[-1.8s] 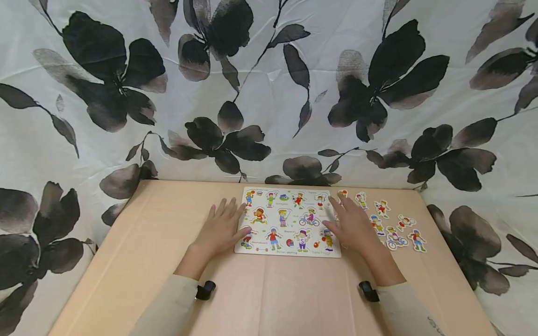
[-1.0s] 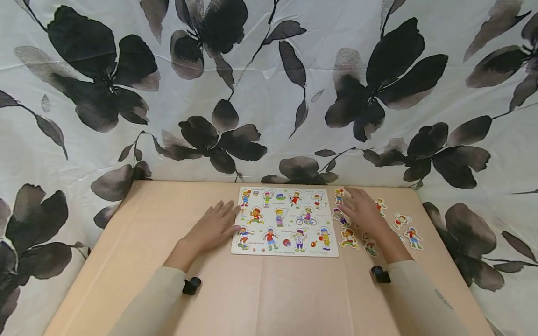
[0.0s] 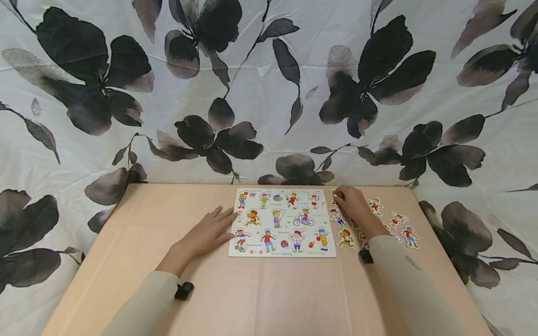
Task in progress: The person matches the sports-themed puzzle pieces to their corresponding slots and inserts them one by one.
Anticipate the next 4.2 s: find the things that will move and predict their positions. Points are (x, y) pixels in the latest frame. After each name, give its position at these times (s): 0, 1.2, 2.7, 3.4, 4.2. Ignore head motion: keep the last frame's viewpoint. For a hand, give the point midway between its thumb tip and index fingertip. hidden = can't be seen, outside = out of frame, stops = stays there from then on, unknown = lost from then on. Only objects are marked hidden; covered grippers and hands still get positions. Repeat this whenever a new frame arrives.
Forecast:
puzzle piece of orange-haired child in blue trousers: (335, 197) (315, 192) (244, 198) stops
right hand: (334, 197) (314, 192) (244, 197) (240, 198) (248, 196)

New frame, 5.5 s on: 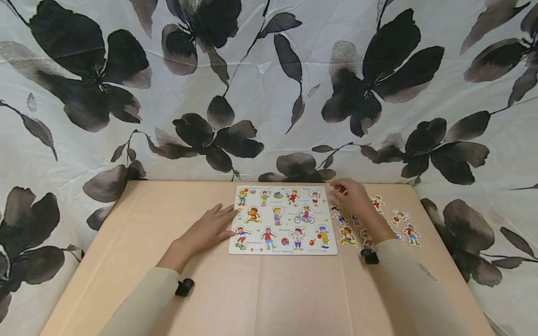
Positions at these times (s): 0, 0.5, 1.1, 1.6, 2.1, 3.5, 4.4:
puzzle piece of child in green with a racket: (356, 196) (356, 196) (356, 196) (355, 195) (339, 191) (274, 196) (265, 197)
right hand: (331, 189) (355, 193) (356, 197) (357, 195) (340, 192) (269, 194) (261, 199)

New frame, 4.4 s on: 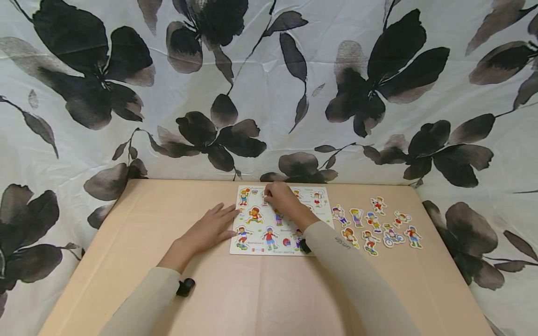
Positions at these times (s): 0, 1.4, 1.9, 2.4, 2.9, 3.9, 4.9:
puzzle piece of soccer player in red: (378, 205) (378, 205) (378, 205) (378, 205) (380, 209) (362, 203) (314, 203)
right hand: (262, 199) (319, 188) (358, 200) (382, 205) (382, 206) (365, 201) (315, 200)

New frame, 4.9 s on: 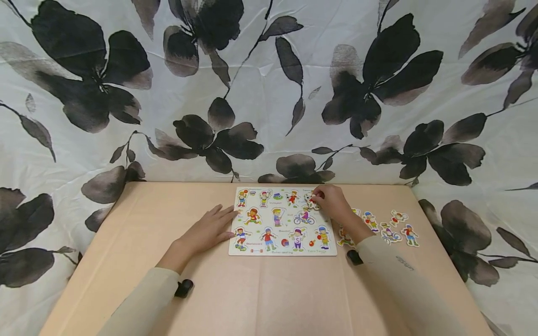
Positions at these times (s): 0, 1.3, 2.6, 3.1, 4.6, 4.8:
puzzle piece of soccer player in red: (311, 201) (293, 200) stops
right hand: (312, 198) (290, 200) (330, 199) (368, 208) (400, 224) (397, 222)

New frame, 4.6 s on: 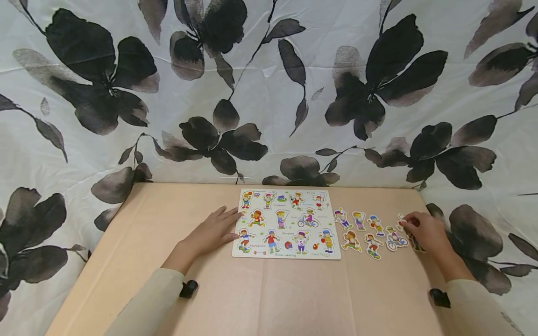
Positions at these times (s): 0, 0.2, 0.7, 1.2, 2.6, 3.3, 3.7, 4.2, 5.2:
puzzle piece of child in white shirt and red shorts: (403, 222) (399, 220) (375, 212) (350, 206) (320, 199) stops
right hand: (404, 223) (401, 222) (378, 213) (353, 206) (316, 202) (317, 202) (320, 201) (336, 206) (350, 241)

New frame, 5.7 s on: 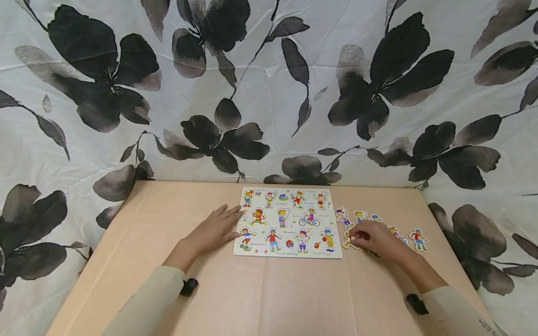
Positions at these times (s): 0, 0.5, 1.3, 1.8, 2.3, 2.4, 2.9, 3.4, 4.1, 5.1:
puzzle piece of running child in yellow: (351, 238) (340, 231) (303, 222) (281, 216) (265, 211) (262, 212) (258, 216) stops
right hand: (351, 241) (341, 233) (301, 223) (279, 215) (261, 210) (260, 211) (254, 216) (254, 219) (262, 214) (335, 213)

